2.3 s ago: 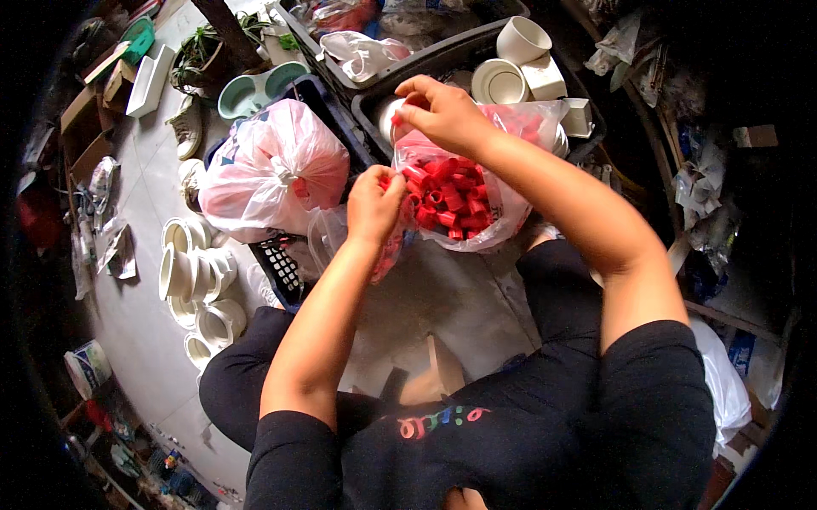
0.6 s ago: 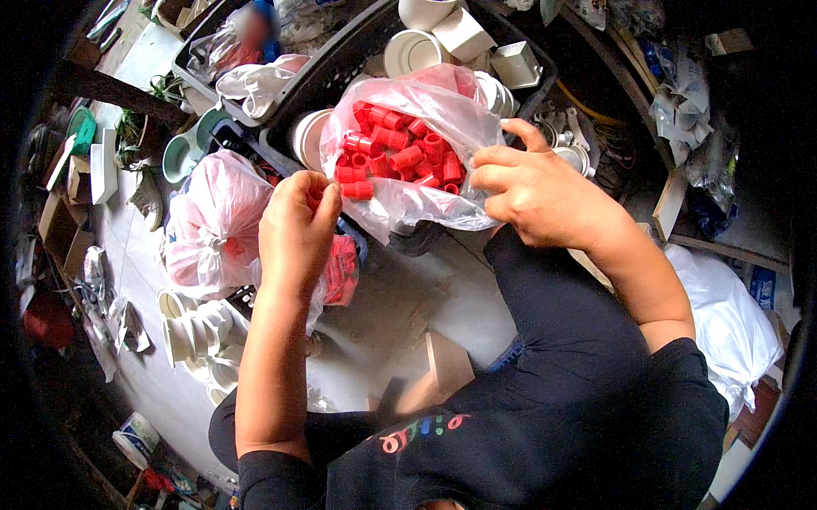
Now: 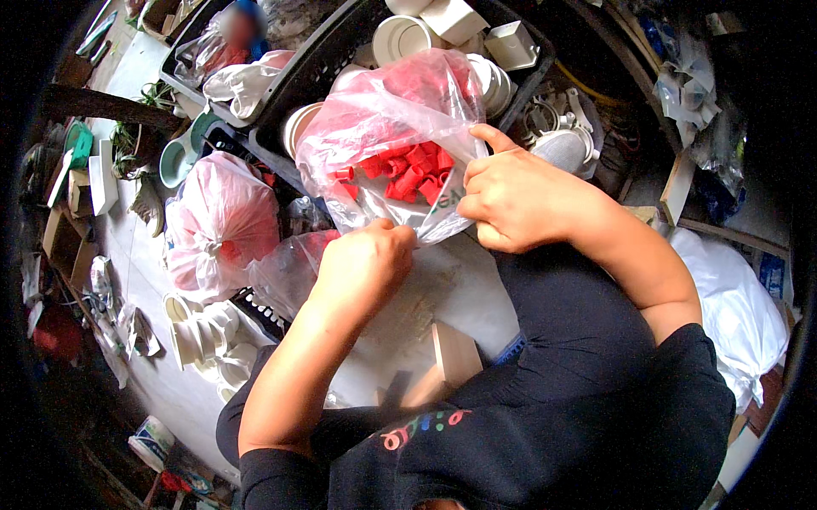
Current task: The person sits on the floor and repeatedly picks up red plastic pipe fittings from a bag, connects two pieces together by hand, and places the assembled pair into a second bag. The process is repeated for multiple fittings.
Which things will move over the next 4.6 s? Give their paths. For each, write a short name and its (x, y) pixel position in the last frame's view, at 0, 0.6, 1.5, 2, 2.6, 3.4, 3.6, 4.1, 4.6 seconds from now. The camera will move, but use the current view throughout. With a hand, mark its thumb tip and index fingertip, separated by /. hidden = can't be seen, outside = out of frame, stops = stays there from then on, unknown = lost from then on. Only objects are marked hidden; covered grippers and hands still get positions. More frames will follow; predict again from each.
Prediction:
clear plastic bag of red fittings: (393, 143) (390, 143) (379, 150) stops
red pipe coupling: hidden hidden (435, 360) (374, 450) (395, 426) (386, 431) (388, 427) (394, 429) (393, 422)
small red threaded plug: hidden hidden (331, 404) (346, 426) (367, 396) (361, 393) (357, 404) (358, 416) (361, 412)
left hand: (403, 251)/(398, 249) (406, 257)/(404, 249) (345, 420)/(322, 380) (348, 439)/(339, 411) (368, 411)/(369, 377) (352, 406)/(361, 377) (361, 420)/(350, 385) (371, 427)/(346, 404) (372, 422)/(350, 397)
right hand: (486, 219)/(489, 215) (424, 186)/(419, 177) (458, 381)/(431, 350) (396, 456)/(377, 448) (420, 428)/(403, 426) (410, 428)/(390, 440) (410, 429)/(396, 432) (403, 447)/(396, 401) (402, 440)/(391, 392)

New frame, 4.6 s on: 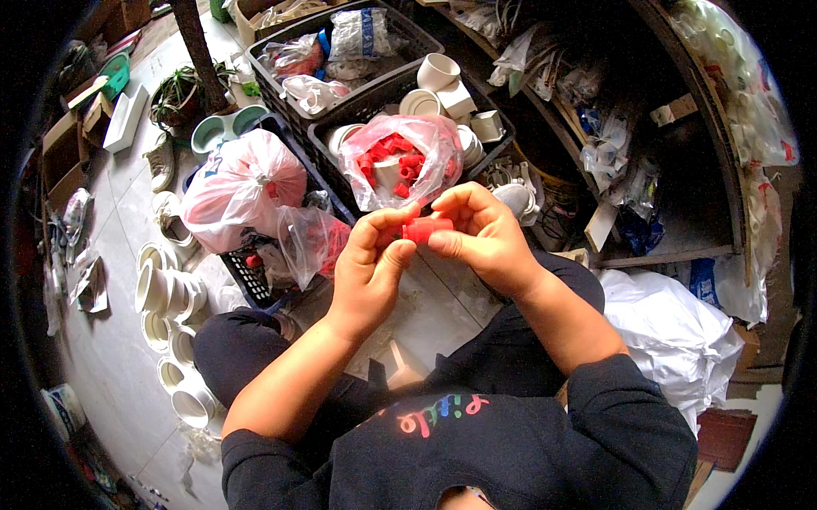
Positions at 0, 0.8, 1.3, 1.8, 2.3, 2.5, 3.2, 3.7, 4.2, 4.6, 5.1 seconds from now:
red pipe coupling: hidden hidden hidden hidden hidden hidden hidden (407, 192) (393, 177) (422, 208) (415, 233)
small red threaded plug: hidden hidden hidden hidden hidden hidden (335, 232) (340, 214) (334, 199) (364, 210) (386, 237)
left hand: (410, 245)/(407, 213) (411, 244)/(406, 215) (411, 246)/(407, 217) (411, 245)/(407, 215) (410, 245)/(408, 216) (407, 246)/(408, 218) (331, 211)/(337, 208) (337, 200)/(337, 192) (313, 184)/(341, 186) (365, 207)/(369, 195) (404, 252)/(395, 232)
right hand: (436, 244)/(436, 204) (435, 234)/(432, 195) (441, 225)/(432, 200) (437, 232)/(431, 197) (432, 235)/(427, 203) (435, 225)/(422, 215) (387, 155)/(390, 146) (416, 194)/(414, 192) (401, 174)/(404, 173) (444, 193)/(427, 172) (421, 245)/(414, 220)

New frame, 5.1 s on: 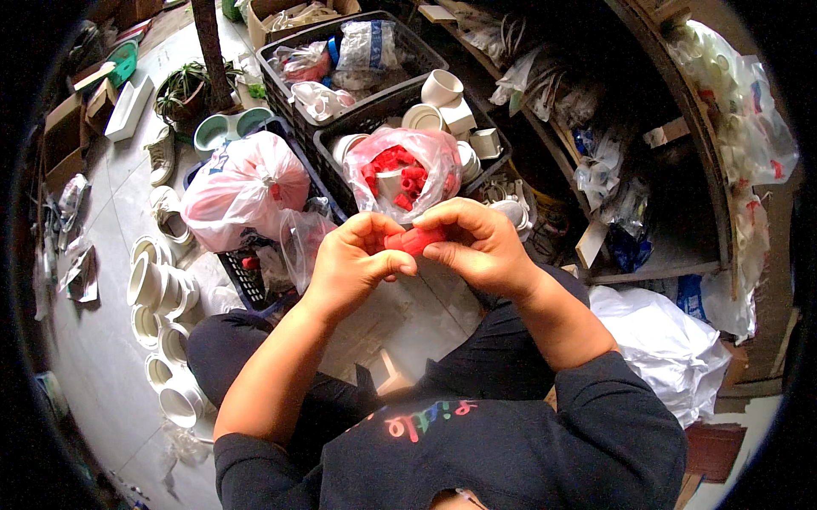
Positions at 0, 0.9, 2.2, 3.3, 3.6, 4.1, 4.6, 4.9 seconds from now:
small red threaded plug: (394, 242) (388, 235) (400, 229) (403, 228) (403, 229) (405, 230) stops
left hand: (412, 258)/(403, 238) (380, 218)/(403, 216) (406, 245)/(406, 209) (407, 244)/(407, 209) (406, 247)/(406, 210) (407, 250)/(408, 211) stops
right hand: (429, 251)/(424, 227) (422, 243)/(421, 224) (438, 214)/(423, 207) (433, 216)/(423, 198) (429, 223)/(423, 193) (422, 232)/(423, 196) (426, 226)/(424, 196) (422, 225)/(420, 194)

